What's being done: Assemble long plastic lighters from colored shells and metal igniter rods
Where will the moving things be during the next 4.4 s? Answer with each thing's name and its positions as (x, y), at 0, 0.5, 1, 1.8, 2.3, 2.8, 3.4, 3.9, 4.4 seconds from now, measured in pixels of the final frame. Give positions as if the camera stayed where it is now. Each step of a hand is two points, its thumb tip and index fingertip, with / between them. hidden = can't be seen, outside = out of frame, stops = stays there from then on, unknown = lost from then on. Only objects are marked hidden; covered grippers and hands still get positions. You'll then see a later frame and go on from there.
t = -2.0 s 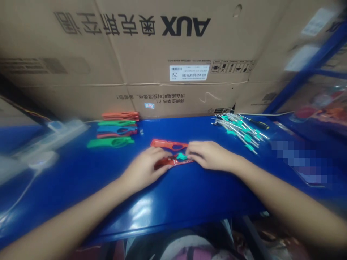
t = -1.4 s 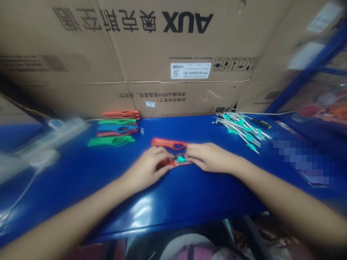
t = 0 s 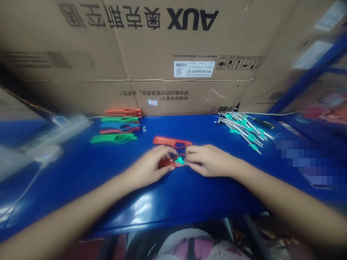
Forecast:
red lighter shell half (open base): (172, 163) (175, 162) (175, 161) (175, 161) (175, 161) (175, 161) (177, 159) stops
metal igniter rod with green collar: hidden hidden (218, 147) hidden hidden (218, 147) (213, 148) (208, 149) (210, 150)
left hand: (174, 166)/(178, 157) (173, 166)/(186, 156) (172, 167)/(185, 157) (172, 165)/(184, 155) (172, 165)/(183, 154) (172, 165)/(183, 152) (171, 164)/(183, 155) (170, 165)/(182, 159) (171, 165)/(181, 161)
right hand: (189, 164)/(189, 167) (191, 163)/(189, 162) (187, 165)/(181, 162) (189, 157)/(188, 154) (189, 160)/(187, 159) (186, 160)/(185, 161) (190, 150)/(187, 149) (224, 123)/(223, 119) (224, 122)/(226, 121)

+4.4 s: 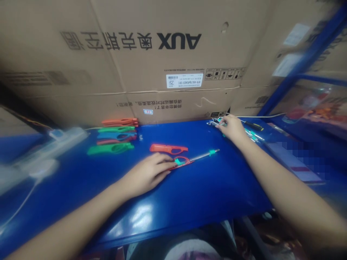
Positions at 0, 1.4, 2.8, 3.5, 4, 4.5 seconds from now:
metal igniter rod with green collar: (205, 155) (204, 154) (217, 154) stops
left hand: (168, 172)/(178, 166) (168, 169)/(170, 165) (168, 161)/(171, 160) (168, 163)/(172, 160) stops
right hand: (217, 126)/(219, 126) (205, 130)/(206, 131) (178, 162)/(182, 161) stops

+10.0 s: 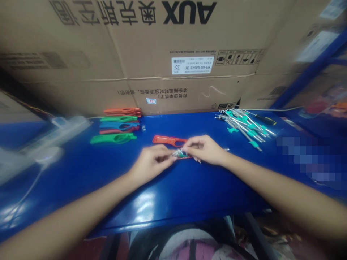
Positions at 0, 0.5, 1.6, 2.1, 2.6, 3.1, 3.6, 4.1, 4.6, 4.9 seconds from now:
red lighter shell half (open base): (178, 157) (178, 157) (172, 157) (171, 156) (171, 157) (171, 159) (173, 160) stops
metal igniter rod with green collar: (226, 149) (226, 149) (220, 147) (217, 145) (217, 145) (224, 152) (227, 156) (227, 155) hidden hidden
left hand: (175, 159)/(179, 153) (174, 157)/(177, 152) (166, 158)/(170, 158) (166, 159)/(168, 159) (165, 160)/(168, 159) (165, 161)/(168, 160) (168, 163)/(172, 161) (169, 162)/(172, 162) (167, 162)/(170, 161) (170, 167)/(178, 162)
right hand: (181, 151)/(183, 152) (181, 150)/(183, 153) (186, 154)/(182, 155) (185, 163)/(175, 155) (185, 164)/(177, 157) (185, 163)/(177, 162) (181, 157)/(182, 160) (182, 158)/(183, 160) (190, 153)/(188, 153) (196, 158)/(192, 159)

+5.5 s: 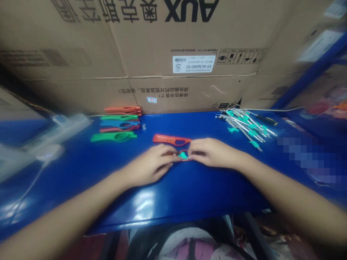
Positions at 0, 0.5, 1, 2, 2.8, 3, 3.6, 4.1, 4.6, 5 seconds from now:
red lighter shell half (cover): (171, 139) (171, 139) (172, 140) (174, 150) (174, 155) (174, 156) (174, 155) (173, 151) (174, 150) (175, 153)
left hand: (171, 165)/(184, 161) (170, 162)/(181, 161) (169, 155)/(177, 145) (164, 157)/(168, 150) (162, 163)/(168, 155) (162, 163)/(168, 156) (164, 162)/(167, 158) (166, 157)/(168, 155) (170, 157)/(170, 150) (174, 159)/(170, 158)
right hand: (190, 157)/(190, 160) (188, 150)/(189, 150) (196, 145)/(184, 144) (186, 154)/(182, 145) (185, 160)/(180, 151) (186, 161)/(181, 151) (186, 160)/(181, 150) (187, 154)/(187, 152) (187, 152)/(186, 150) (183, 154)/(185, 153)

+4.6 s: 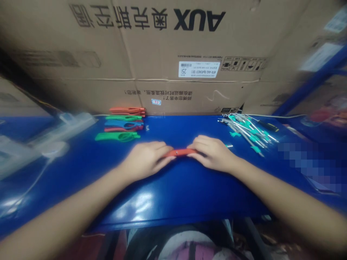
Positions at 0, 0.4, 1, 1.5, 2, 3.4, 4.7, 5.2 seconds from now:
red lighter shell half (open base): (177, 155) (178, 157) (177, 162) (176, 156) (177, 157) (173, 158) (176, 154) (178, 153)
red lighter shell half (cover): (177, 152) (178, 154) (176, 159) (176, 153) (177, 154) (173, 155) (176, 151) (178, 150)
metal igniter rod with green collar: (229, 146) (226, 147) (227, 149) hidden hidden (225, 142) (215, 148) (216, 146)
left hand: (172, 158)/(172, 152) (176, 161)/(172, 160) (178, 168)/(176, 162) (173, 163)/(173, 155) (173, 161)/(178, 154) (177, 163)/(177, 161) (167, 157)/(171, 150) (170, 157)/(172, 150)
right hand: (189, 154)/(188, 152) (186, 156)/(187, 155) (187, 165)/(182, 158) (195, 154)/(194, 150) (193, 156)/(196, 156) (196, 152)/(194, 152) (234, 124)/(235, 124) (260, 129)/(264, 125)

